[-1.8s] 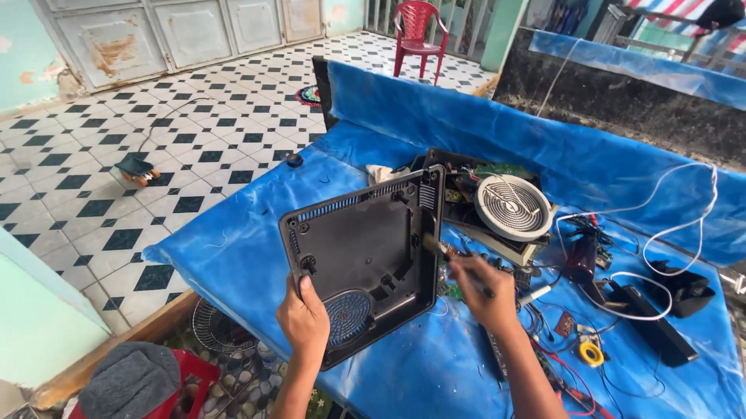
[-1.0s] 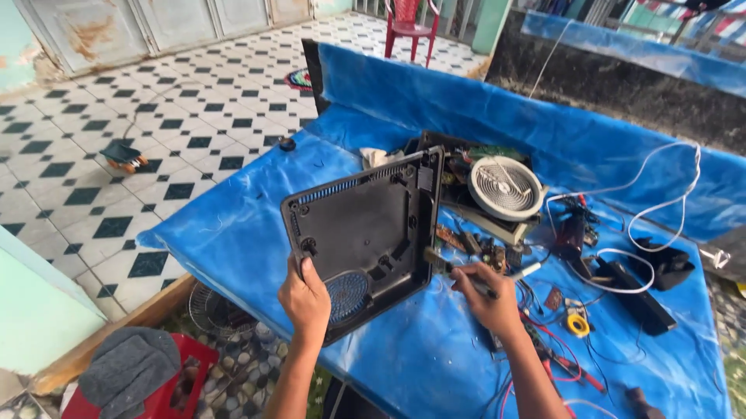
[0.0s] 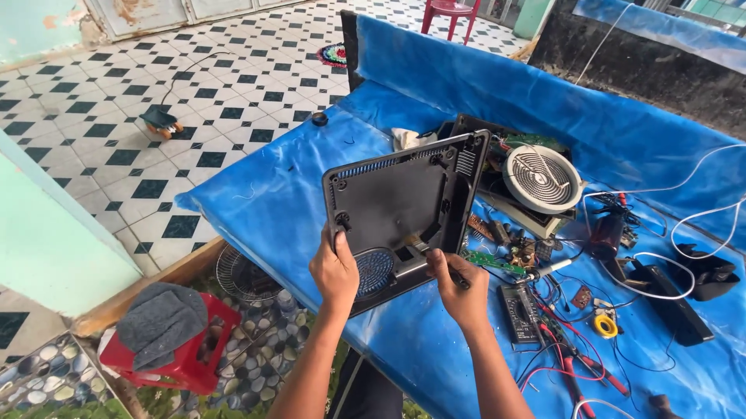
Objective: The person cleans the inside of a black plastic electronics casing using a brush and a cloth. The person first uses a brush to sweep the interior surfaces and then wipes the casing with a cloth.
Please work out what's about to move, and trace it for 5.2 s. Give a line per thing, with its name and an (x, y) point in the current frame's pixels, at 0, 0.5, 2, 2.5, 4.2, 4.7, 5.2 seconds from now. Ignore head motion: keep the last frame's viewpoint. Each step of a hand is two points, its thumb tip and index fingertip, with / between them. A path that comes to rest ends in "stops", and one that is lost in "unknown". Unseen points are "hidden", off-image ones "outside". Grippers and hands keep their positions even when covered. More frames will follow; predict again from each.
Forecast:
black plastic casing: (400, 219) (402, 219) (383, 205) (381, 200) hidden hidden (292, 256)
small paintbrush: (431, 256) (417, 288) (504, 305) stops
left hand: (339, 233)/(337, 220) (342, 239)/(339, 223) (333, 239)/(335, 245) (329, 240)/(329, 254) unknown
right hand: (434, 252)/(426, 265) (411, 292)/(409, 283) outside/(566, 409) outside (490, 399)/(487, 381) (486, 394)/(482, 377) (482, 304)/(480, 291)

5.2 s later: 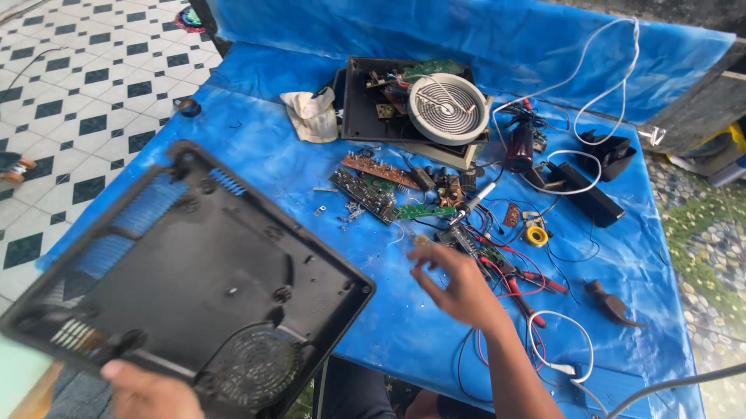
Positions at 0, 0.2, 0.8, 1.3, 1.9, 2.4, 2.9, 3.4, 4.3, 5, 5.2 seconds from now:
black plastic casing: (198, 291) (249, 284) (309, 277) (317, 282) (342, 288) (352, 289) (352, 297) (353, 295) (354, 291) stops
white cloth with yellow trim: (311, 115) (311, 115) (311, 115) (299, 111) (291, 98) (300, 175) (323, 226) (323, 233) (309, 239) (316, 243) (317, 261)
left hand: (107, 366)/(147, 363) (164, 328)/(193, 337) (216, 287)/(246, 303) (231, 290)/(258, 318) (260, 283)/(273, 301) (268, 282)/(278, 304) (268, 281)/(276, 298) (269, 281)/(278, 299) (270, 281)/(281, 297) (274, 280)/(285, 299) (274, 282)/(287, 303)
right hand: (412, 274)/(407, 261) (374, 199)/(372, 188) (339, 146)/(329, 113) (331, 127)/(332, 128) (319, 103)/(317, 81) (326, 127)/(321, 114) (264, 236)/(249, 225) (263, 226)/(261, 222) (250, 234)/(243, 227) (258, 230)/(248, 228) (300, 214)/(293, 206)

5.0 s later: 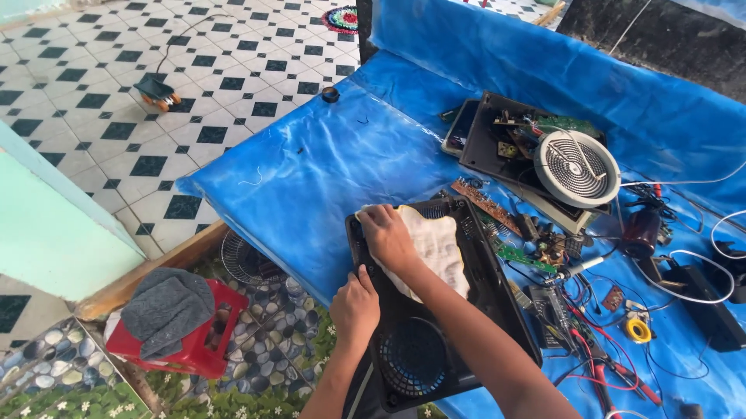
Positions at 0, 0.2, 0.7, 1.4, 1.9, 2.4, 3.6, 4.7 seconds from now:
white cloth with yellow trim: (431, 250) (422, 267) (428, 261) (435, 256) (432, 263) (404, 271) (440, 271) (403, 284)
right hand: (367, 219)/(359, 214) (405, 219)/(403, 210) (421, 216)/(424, 204) (448, 210)/(452, 208) (429, 227)/(422, 221) (376, 275)/(369, 263) (421, 271)/(434, 243) (376, 296)/(372, 257)

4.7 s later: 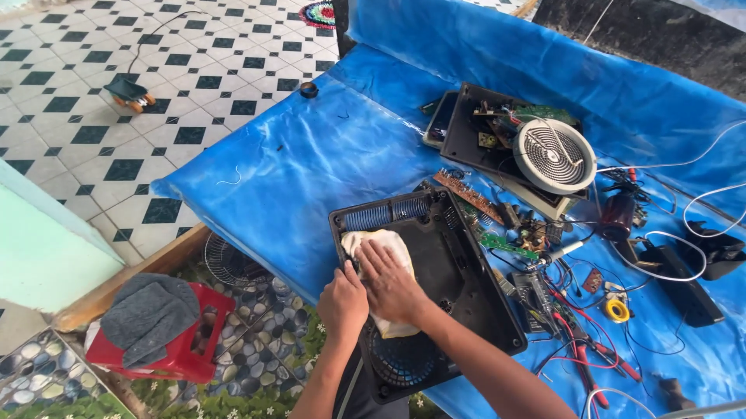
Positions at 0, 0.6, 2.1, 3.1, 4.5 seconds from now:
white cloth with yellow trim: (387, 277) (414, 261) (429, 257) (465, 237) (402, 278)
right hand: (361, 290)/(355, 252) (389, 260)/(405, 227) (428, 241)/(435, 213) (439, 237)/(440, 231) (378, 307)/(370, 309)

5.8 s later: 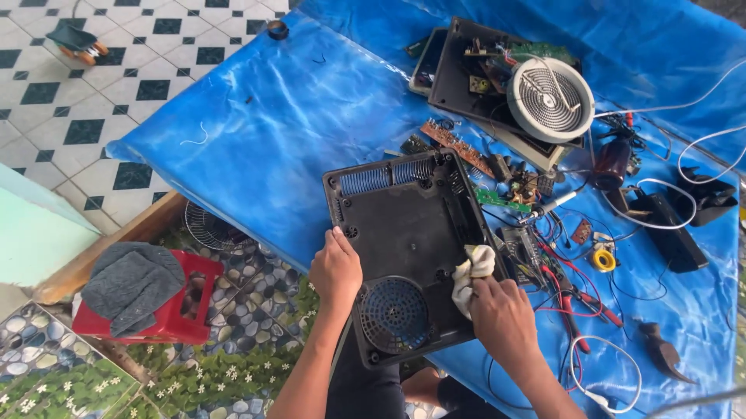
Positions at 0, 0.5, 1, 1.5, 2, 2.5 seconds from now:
white cloth with yellow trim: (471, 277) (468, 273) (475, 269) (481, 249) (486, 271) (474, 281)
right hand: (472, 295)/(476, 294) (464, 285)/(467, 268) (489, 274)/(498, 260) (502, 241)/(505, 228) (496, 279)/(508, 269) (459, 308)/(475, 270)

